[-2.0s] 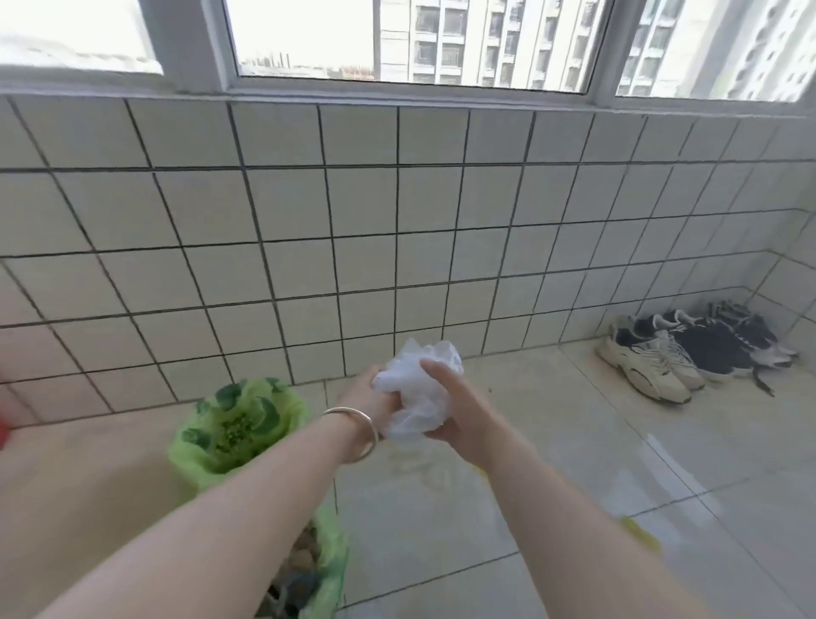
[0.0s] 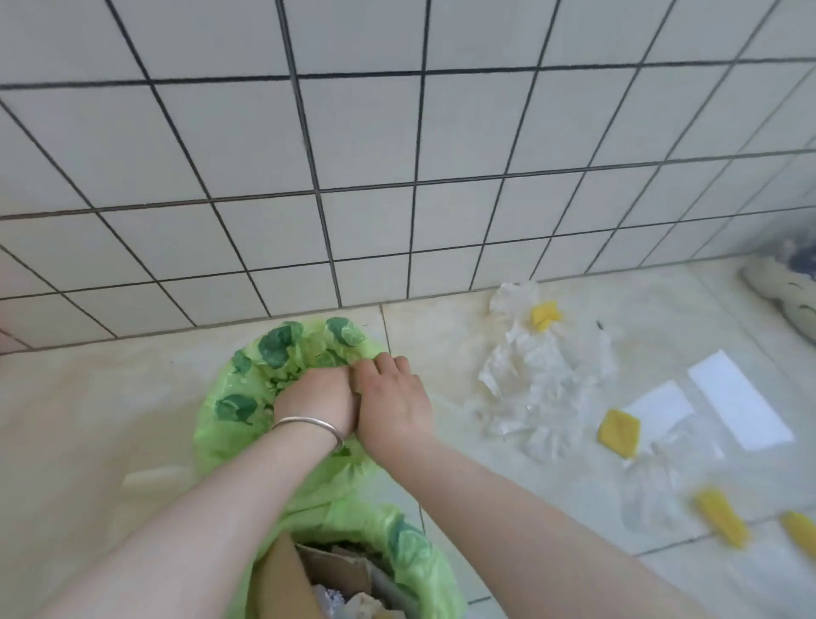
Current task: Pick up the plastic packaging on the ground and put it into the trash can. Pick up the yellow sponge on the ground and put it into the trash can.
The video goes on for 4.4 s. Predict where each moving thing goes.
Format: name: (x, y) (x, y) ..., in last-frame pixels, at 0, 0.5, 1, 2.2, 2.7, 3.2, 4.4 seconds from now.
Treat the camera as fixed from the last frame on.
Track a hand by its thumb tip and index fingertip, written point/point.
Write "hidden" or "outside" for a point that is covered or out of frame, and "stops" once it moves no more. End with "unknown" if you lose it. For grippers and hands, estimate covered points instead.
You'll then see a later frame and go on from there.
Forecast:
yellow foam net sponge: (722, 517) (722, 517) (722, 517) (734, 517) (677, 487) (651, 465) (606, 387)
yellow foam net sponge: (801, 531) (801, 531) (801, 531) (801, 531) (779, 522) (670, 458) hidden
yellow foam net sponge: (620, 433) (620, 433) (620, 433) (620, 433) (620, 433) (624, 431) (606, 379)
small clear plastic wrapper: (663, 479) (663, 479) (663, 479) (663, 479) (663, 479) (682, 444) (589, 371)
left hand: (346, 386)/(354, 389) (734, 513)/(741, 513) (801, 563)/(799, 545) (726, 513)/(713, 501) (664, 487)/(664, 483) (646, 477)/(645, 466) (630, 386)/(621, 398)

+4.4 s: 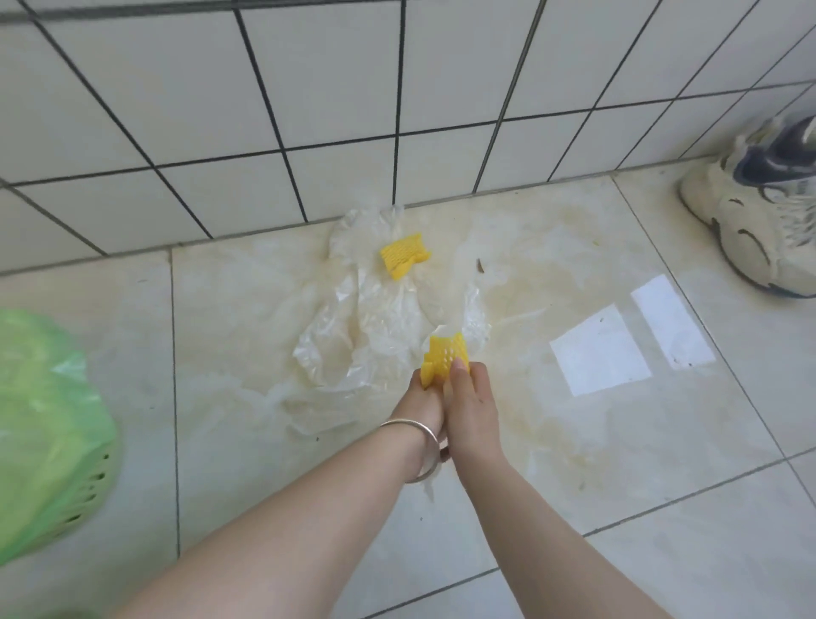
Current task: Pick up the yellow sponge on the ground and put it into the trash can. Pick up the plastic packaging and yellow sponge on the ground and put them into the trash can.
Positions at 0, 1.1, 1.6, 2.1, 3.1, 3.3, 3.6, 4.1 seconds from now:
yellow foam net sponge: (430, 373) outside hidden hidden hidden hidden hidden hidden
yellow foam net sponge: (445, 354) outside hidden hidden hidden hidden hidden hidden
left hand: (464, 369)/(460, 380) outside unknown
right hand: (456, 361)/(443, 379) outside unknown

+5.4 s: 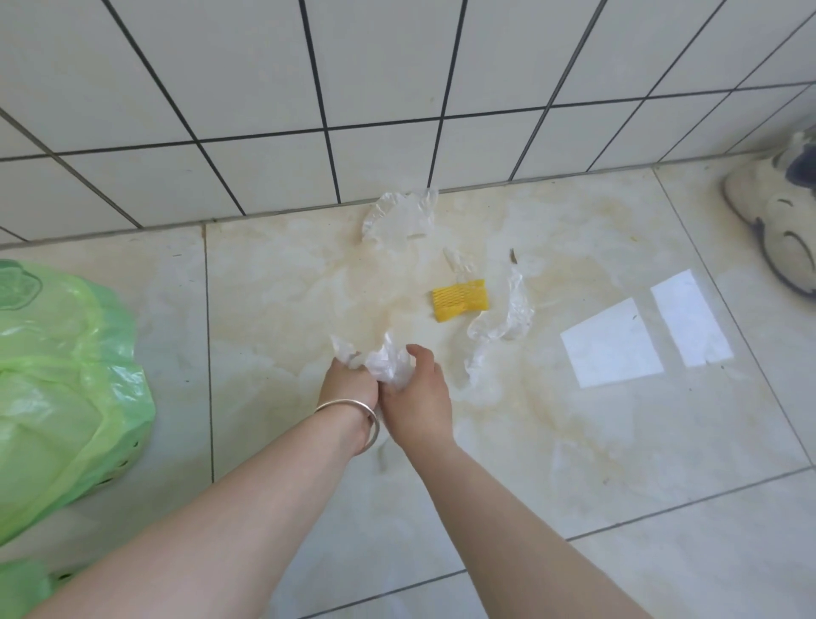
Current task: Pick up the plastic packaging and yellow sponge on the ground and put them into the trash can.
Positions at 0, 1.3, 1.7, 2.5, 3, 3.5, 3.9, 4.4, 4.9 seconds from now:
yellow foam net sponge: (459, 300) (459, 300) (459, 300) (473, 297) (439, 253) (372, 213) (377, 243) (334, 226) outside
large clear plastic wrapping: (380, 361) (411, 390) (429, 323) (454, 293) (421, 253) (353, 219) (360, 244) (351, 236) outside
round clear plastic wrapper: (399, 217) (399, 217) (399, 217) (399, 217) (399, 217) (405, 208) (395, 247) (366, 236) (79, 197)
narrow clear plastic wrapper: (501, 319) (501, 319) (501, 319) (490, 294) (463, 276) (412, 229) hidden hidden hidden
left hand: (378, 360)/(380, 352) (329, 387)/(334, 418) (420, 312)/(426, 314) (464, 299)/(446, 270) (446, 247)/(407, 250) (385, 213)/(358, 220) (381, 246)/(369, 240) (338, 214)/(359, 244) outside/(43, 206)
right hand: (381, 370)/(403, 352) (422, 406)/(419, 400) (454, 337)/(459, 340) (483, 321)/(506, 287) (467, 275)/(475, 277) (406, 220)/(412, 219) (395, 246)/(394, 236) (362, 237)/(355, 238) outside

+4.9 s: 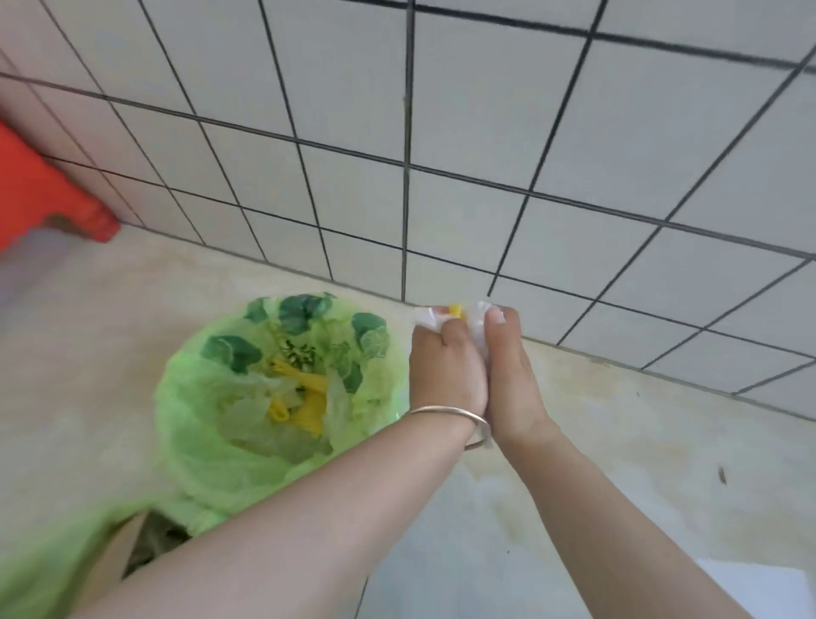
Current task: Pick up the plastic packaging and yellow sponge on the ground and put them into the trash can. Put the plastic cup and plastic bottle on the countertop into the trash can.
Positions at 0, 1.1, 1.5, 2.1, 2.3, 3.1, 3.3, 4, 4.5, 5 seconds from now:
left hand: (446, 319)/(467, 322) (310, 402)/(297, 376) (288, 381)/(276, 348) outside unknown
right hand: (475, 307)/(456, 326) (301, 365)/(291, 387) (293, 338)/(320, 360) outside/(5, 407) unknown

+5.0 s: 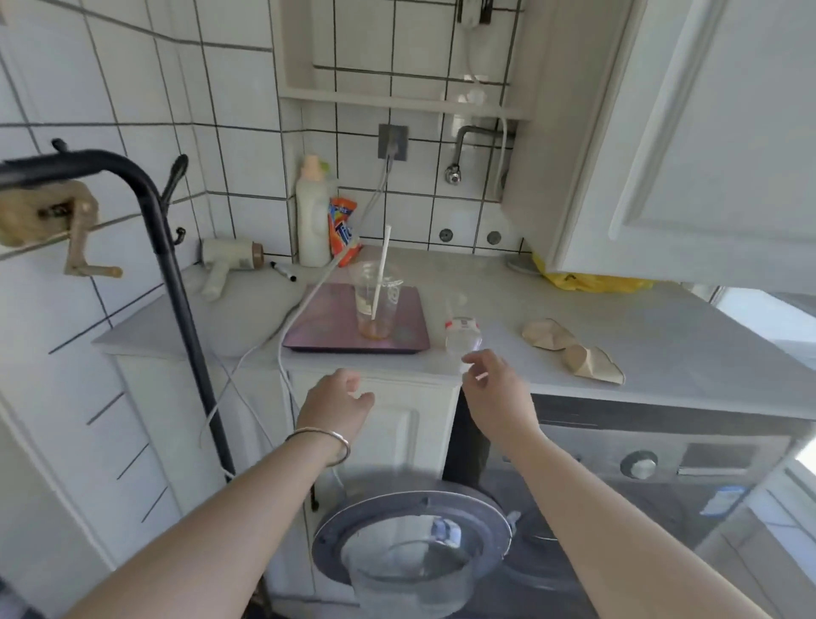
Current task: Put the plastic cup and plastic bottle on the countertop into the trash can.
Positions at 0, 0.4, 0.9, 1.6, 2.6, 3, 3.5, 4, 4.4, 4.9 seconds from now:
clear plastic cup with straw: (376, 301) (376, 301) (375, 294) (469, 266) hidden hidden hidden hidden hidden hidden
clear plastic bottle with white cap: (463, 334) (463, 334) (463, 334) (578, 285) hidden hidden hidden hidden hidden hidden
left hand: (370, 390)/(359, 374) (385, 326)/(341, 298) (395, 317)/(352, 284) (495, 293)/(459, 273) unknown
right hand: (474, 370)/(464, 357) (495, 332)/(473, 304) (471, 333)/(435, 318) (547, 289)/(589, 282) unknown

